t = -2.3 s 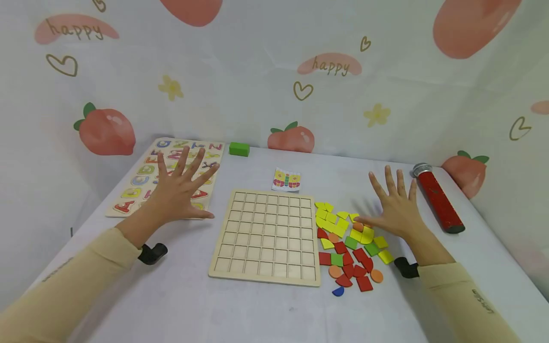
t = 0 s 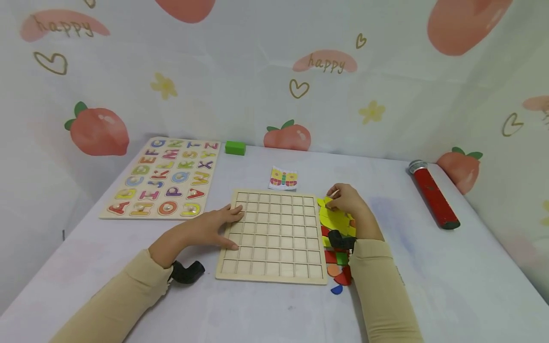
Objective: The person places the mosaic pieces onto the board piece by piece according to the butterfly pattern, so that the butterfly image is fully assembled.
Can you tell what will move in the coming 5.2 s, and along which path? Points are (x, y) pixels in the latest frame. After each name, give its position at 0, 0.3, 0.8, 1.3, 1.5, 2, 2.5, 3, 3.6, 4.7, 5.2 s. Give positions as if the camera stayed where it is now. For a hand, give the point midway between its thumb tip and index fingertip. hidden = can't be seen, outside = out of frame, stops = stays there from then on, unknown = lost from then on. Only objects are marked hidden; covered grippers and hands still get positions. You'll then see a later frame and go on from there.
yellow quarter-circle tile: (326, 201) (317, 195) (266, 199) (245, 205) stops
right hand: (325, 200) (311, 194) (265, 197) (241, 201) (240, 203) (239, 206) (245, 201) (290, 194) (325, 202) (327, 214) (329, 211)

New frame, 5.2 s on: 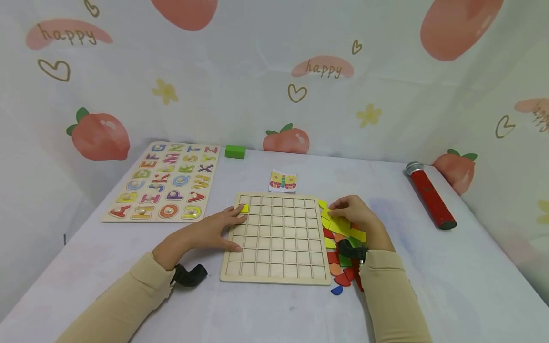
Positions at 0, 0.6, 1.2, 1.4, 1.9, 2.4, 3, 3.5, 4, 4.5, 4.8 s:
yellow square tile: (326, 213) (304, 208) (261, 207) (255, 207) stops
right hand: (328, 212) (303, 205) (257, 203) (253, 204) (251, 206) (252, 208) (274, 203) (309, 197) (325, 204) stops

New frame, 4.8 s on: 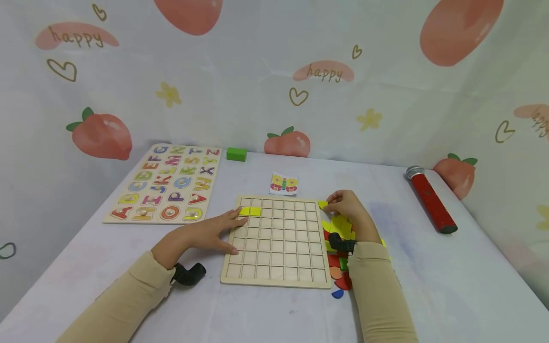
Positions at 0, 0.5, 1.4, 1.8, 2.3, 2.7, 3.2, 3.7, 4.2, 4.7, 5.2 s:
yellow quarter-circle tile: (323, 204) (321, 201) (279, 209) (269, 210) stops
right hand: (324, 206) (319, 199) (275, 205) (265, 207) (263, 212) (264, 212) (279, 208) (323, 205) (354, 209) (362, 220) (362, 225)

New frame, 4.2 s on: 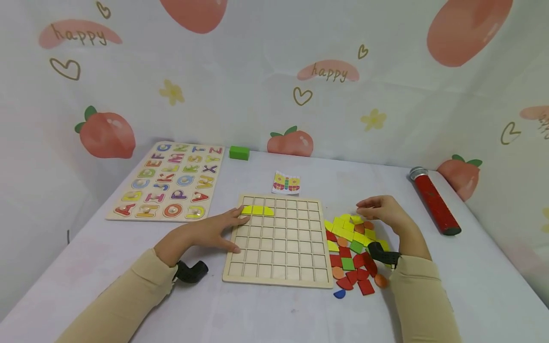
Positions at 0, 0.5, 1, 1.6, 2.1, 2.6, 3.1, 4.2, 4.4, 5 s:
orange round tile: (369, 225) (369, 225) (369, 225) (368, 225) (367, 222) (349, 208) (308, 205) (281, 212) stops
right hand: (356, 209) (364, 220) (364, 225) (365, 226) (363, 221) (346, 205) (306, 202) (278, 212) (278, 212) (302, 208)

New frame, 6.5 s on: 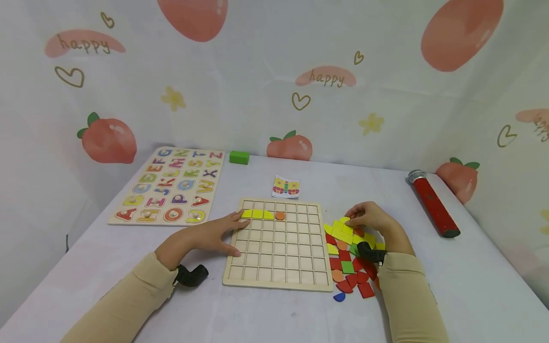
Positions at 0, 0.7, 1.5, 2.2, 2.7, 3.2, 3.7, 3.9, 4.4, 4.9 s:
yellow quarter-circle tile: (345, 220) (341, 218) (305, 212) (293, 217) stops
right hand: (345, 222) (339, 215) (302, 209) (289, 216) (289, 216) (299, 215) (328, 219) (334, 222) (336, 227) (335, 222)

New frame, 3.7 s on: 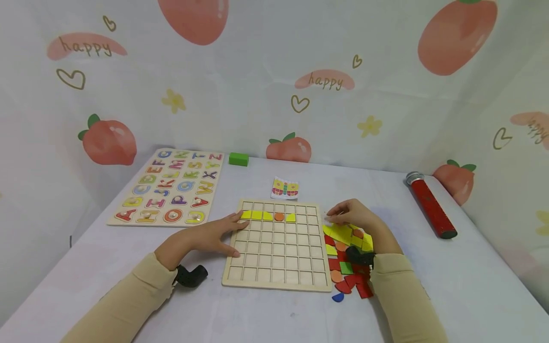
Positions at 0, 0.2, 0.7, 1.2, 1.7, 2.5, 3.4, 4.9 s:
yellow square tile: (337, 227) (337, 227) (336, 226) (335, 223) (317, 216) (302, 218) stops
right hand: (326, 220) (333, 223) (335, 228) (334, 223) (315, 213) (300, 216) (304, 217) (361, 227)

